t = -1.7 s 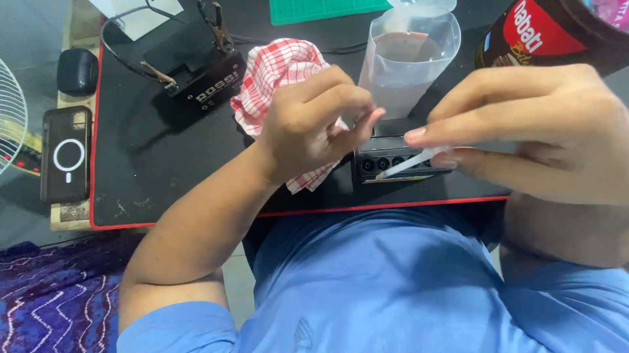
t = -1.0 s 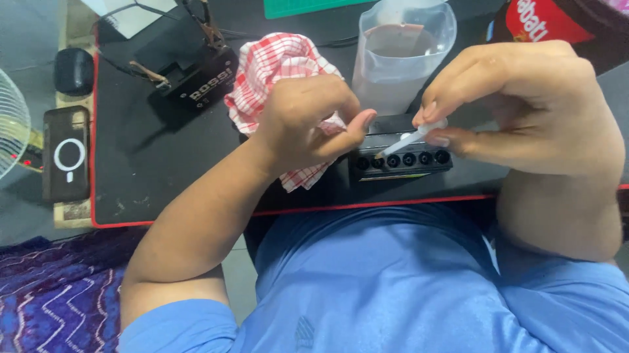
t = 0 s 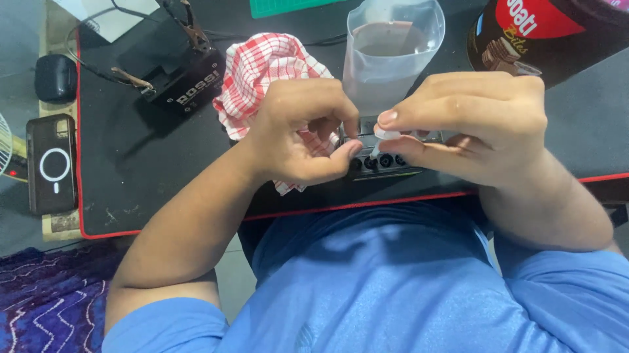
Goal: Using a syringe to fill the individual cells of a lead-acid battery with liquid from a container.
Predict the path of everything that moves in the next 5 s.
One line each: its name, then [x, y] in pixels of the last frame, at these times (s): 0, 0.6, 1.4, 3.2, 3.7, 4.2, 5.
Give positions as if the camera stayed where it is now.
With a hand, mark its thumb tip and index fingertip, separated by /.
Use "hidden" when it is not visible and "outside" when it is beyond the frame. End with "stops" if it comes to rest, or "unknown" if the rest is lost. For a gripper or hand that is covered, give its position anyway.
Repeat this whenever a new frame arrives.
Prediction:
clear plastic syringe: [380, 139] [383, 148] [384, 145] [393, 137] [395, 141] [392, 137] [392, 133]
left hand: [361, 142]/[349, 135] [381, 165]/[380, 148] [382, 166]/[371, 155] [380, 167]/[368, 158] [380, 168]/[367, 157] [382, 165]/[366, 154] [376, 159]/[366, 145]
right hand: [381, 139]/[390, 117] [385, 156]/[384, 139] [392, 143]/[416, 120] unknown

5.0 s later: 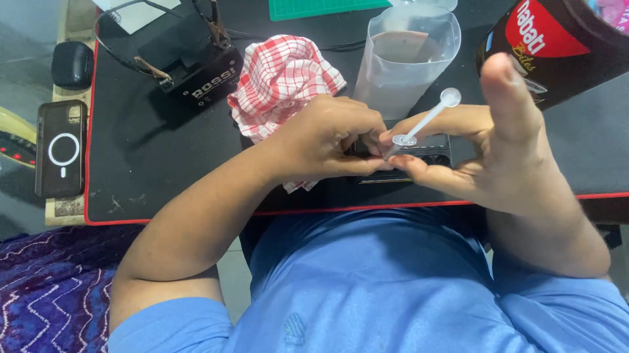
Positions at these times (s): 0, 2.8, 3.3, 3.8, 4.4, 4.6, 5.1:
clear plastic syringe: [406, 138] hidden hidden [449, 31] [468, 34] [470, 34] [548, 73]
left hand: [386, 163]/[378, 149] [358, 84]/[351, 103] [357, 84]/[352, 107] [355, 83]/[356, 105] [341, 74]/[350, 67] [341, 75]/[350, 69] [345, 81]/[351, 90]

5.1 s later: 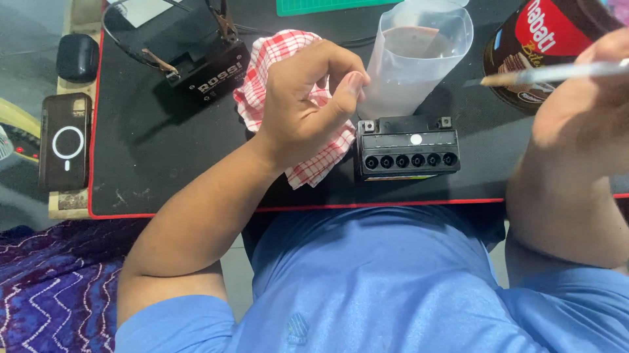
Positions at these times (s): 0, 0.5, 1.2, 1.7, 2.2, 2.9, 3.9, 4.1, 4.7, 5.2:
clear plastic syringe: [558, 73] [418, 147] [405, 150] [409, 152] [409, 147] [419, 142] stops
left hand: [356, 76]/[362, 86] [365, 87]/[365, 95] [376, 98]/[369, 107] [402, 171]/[399, 151] [403, 171]/[412, 140] [403, 168]/[401, 147] [401, 172]/[402, 143] [401, 171]/[403, 139] [401, 174]/[403, 133] [394, 182]/[389, 145]
right hand: outside/[590, 71] [425, 135]/[445, 114] [392, 152]/[411, 132] [425, 147]/[417, 133] [414, 145]/[435, 121] [456, 108]/[517, 77] [491, 97]/[520, 54] [481, 111]/[482, 49] [421, 147]/[412, 136] [417, 146]/[408, 137]

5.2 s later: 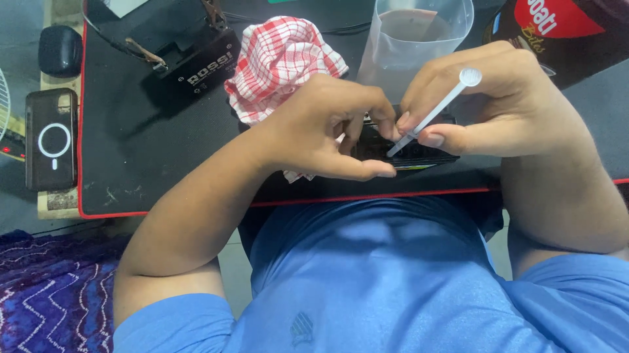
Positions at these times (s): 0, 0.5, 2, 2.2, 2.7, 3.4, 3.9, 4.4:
clear plastic syringe: [415, 131] [417, 127] [415, 127] [412, 129] [411, 126] [412, 125] [417, 123] [446, 105]
left hand: [391, 173]/[385, 135] [330, 131]/[330, 114] [354, 112]/[332, 111] [342, 77]/[322, 90] [328, 82]/[303, 105] [314, 100]/[310, 104] [336, 106]/[320, 110] [342, 107]/[326, 100]
right hand: [415, 136]/[405, 126] [416, 132]/[409, 127] [419, 132]/[407, 127] [418, 134]/[407, 128] [417, 129]/[407, 126] [413, 145]/[402, 125] [408, 143]/[401, 101] [437, 128]/[480, 22]

